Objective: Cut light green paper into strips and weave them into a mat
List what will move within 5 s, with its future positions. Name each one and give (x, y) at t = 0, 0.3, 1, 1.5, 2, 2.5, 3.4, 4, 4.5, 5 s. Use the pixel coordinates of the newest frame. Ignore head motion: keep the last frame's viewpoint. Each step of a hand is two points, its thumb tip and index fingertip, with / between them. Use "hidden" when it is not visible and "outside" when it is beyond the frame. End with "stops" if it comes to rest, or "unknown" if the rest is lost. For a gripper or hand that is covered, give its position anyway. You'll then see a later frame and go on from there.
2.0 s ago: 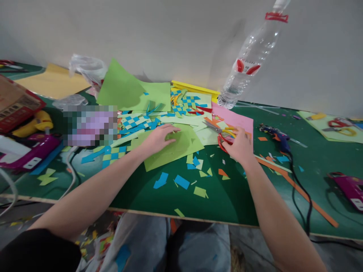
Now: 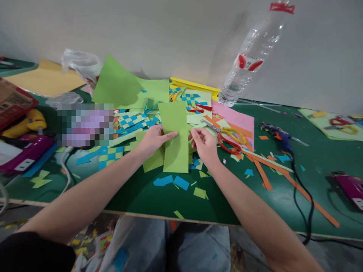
narrow light green paper piece: (175, 137) (176, 136) (169, 126) (206, 117) (211, 116) (214, 126) stops
left hand: (179, 133)/(176, 131) (178, 132)/(175, 128) (167, 121)/(171, 122) (173, 125)/(176, 126) (186, 145)/(182, 145) (180, 135)/(176, 138) (184, 139)/(179, 145) (187, 141)/(179, 147) (186, 145)/(183, 140) (189, 150)/(185, 154)
right hand: (192, 130)/(190, 135) (193, 130)/(191, 132) (172, 150)/(182, 128) (191, 133)/(193, 125) (189, 135)/(192, 127) (193, 131)/(197, 120) (195, 130)/(196, 128) (195, 131)/(195, 130) (190, 133)/(194, 131) (188, 135)/(190, 133)

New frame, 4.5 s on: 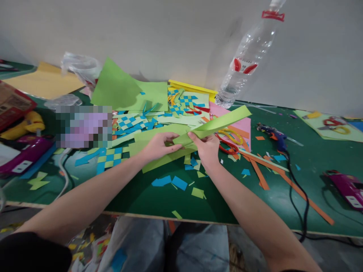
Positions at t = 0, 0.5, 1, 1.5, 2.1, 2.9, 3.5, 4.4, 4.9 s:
narrow light green paper piece: (213, 126) (213, 126) (212, 128) (211, 128) (203, 116) (201, 122) (202, 123) (201, 127) (200, 127)
left hand: (184, 146)/(181, 140) (186, 151)/(182, 154) (186, 150)/(181, 156) (186, 151)/(181, 157) (182, 144)/(180, 151) (185, 148)/(181, 154) (185, 149)/(179, 155) (188, 155)/(180, 159) (187, 156)/(178, 160)
right hand: (188, 134)/(191, 132) (186, 135)/(188, 134) (186, 135)/(188, 134) (185, 136)/(188, 134) (182, 139)/(181, 140) (190, 131)/(189, 136) (193, 130)/(193, 133) (197, 128)/(196, 132) (197, 129)/(197, 131)

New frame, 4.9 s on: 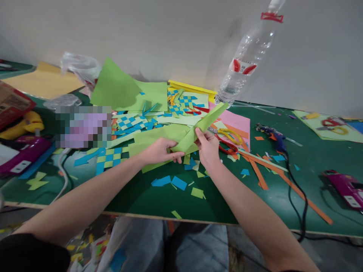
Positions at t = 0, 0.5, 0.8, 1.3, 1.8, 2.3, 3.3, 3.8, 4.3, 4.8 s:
narrow light green paper piece: (200, 127) (200, 127) (198, 128) (198, 127) (191, 130) (190, 137) (188, 145) (187, 147) (187, 148) (189, 143)
left hand: (187, 156)/(177, 160) (187, 156)/(181, 157) (186, 156)/(178, 162) (188, 160)/(180, 165) (188, 151)/(174, 159) (187, 154)/(179, 163) (185, 161)/(180, 166) (184, 161)/(178, 169) (184, 163)/(175, 170) (183, 159)/(175, 167)
right hand: (196, 129)/(197, 132) (197, 128)/(197, 132) (195, 129)/(194, 133) (194, 129)/(193, 133) (186, 136)/(185, 140) (194, 130)/(191, 134) (201, 126)/(197, 129) (208, 122)/(205, 125) (207, 122)/(206, 128) (220, 118)/(206, 129)

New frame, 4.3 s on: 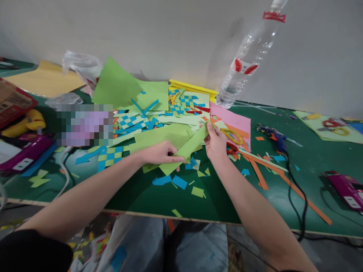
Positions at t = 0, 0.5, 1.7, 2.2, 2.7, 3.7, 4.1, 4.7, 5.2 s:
scissors with red and yellow handles: (228, 138) (228, 138) (228, 138) (228, 138) (228, 138) (217, 132) (218, 132) (215, 124) (195, 136)
narrow light green paper piece: (188, 147) (190, 143) (195, 136) (181, 121) (166, 124) (161, 125) (159, 123) (162, 124) (163, 126)
left hand: (184, 162)/(176, 169) (183, 158)/(176, 167) (183, 148)/(171, 151) (157, 116)/(153, 117) (172, 127)/(169, 126) (169, 125)/(165, 126) (169, 124)/(166, 127) (174, 128)/(171, 130) (177, 133)/(172, 138)
right hand: (208, 122)/(206, 127) (221, 118)/(206, 128) (221, 118)/(216, 122) (207, 123)/(209, 123) (192, 132)/(195, 129) (222, 138)/(225, 132) (221, 138)/(224, 130) (216, 137)/(224, 124) (199, 150)/(205, 132)

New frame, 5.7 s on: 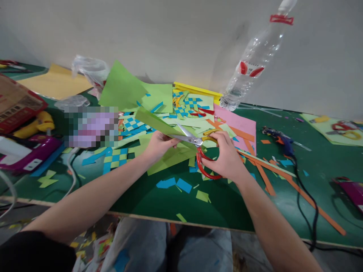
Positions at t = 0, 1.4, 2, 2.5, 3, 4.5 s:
scissors with red and yellow handles: (200, 143) (201, 142) (201, 143) (201, 143) (203, 142) (225, 133)
left hand: (183, 140)/(181, 139) (182, 139)/(179, 139) (182, 141)/(180, 139) (182, 141)/(180, 139) (181, 137)/(183, 137) (181, 131)/(179, 133)
right hand: (202, 156)/(207, 138) (204, 154)/(206, 139) (204, 155)/(205, 140) (205, 156)/(205, 140) (205, 154)/(206, 139) (225, 138)/(233, 131)

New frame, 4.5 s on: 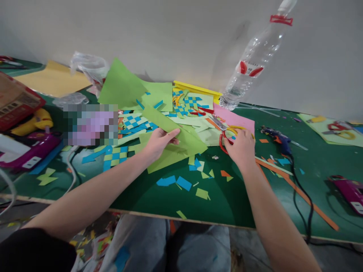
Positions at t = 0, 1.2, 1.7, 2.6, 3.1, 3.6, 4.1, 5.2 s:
narrow light green paper piece: (172, 128) (176, 131) (175, 133) (191, 126) (200, 125) (220, 149) (225, 159) (216, 112)
left hand: (181, 129)/(179, 132) (189, 141)/(184, 148) (188, 144)/(183, 150) (181, 133)/(179, 131) (180, 131)/(179, 133) (191, 153)/(190, 151) (193, 159)/(191, 159) (177, 127)/(174, 135)
right hand: (225, 137)/(232, 130) (202, 147)/(203, 141) (201, 147)/(203, 148) (215, 137)/(216, 141) (227, 132)/(227, 138) (201, 153)/(203, 158) (196, 159)/(196, 159) (237, 126)/(234, 129)

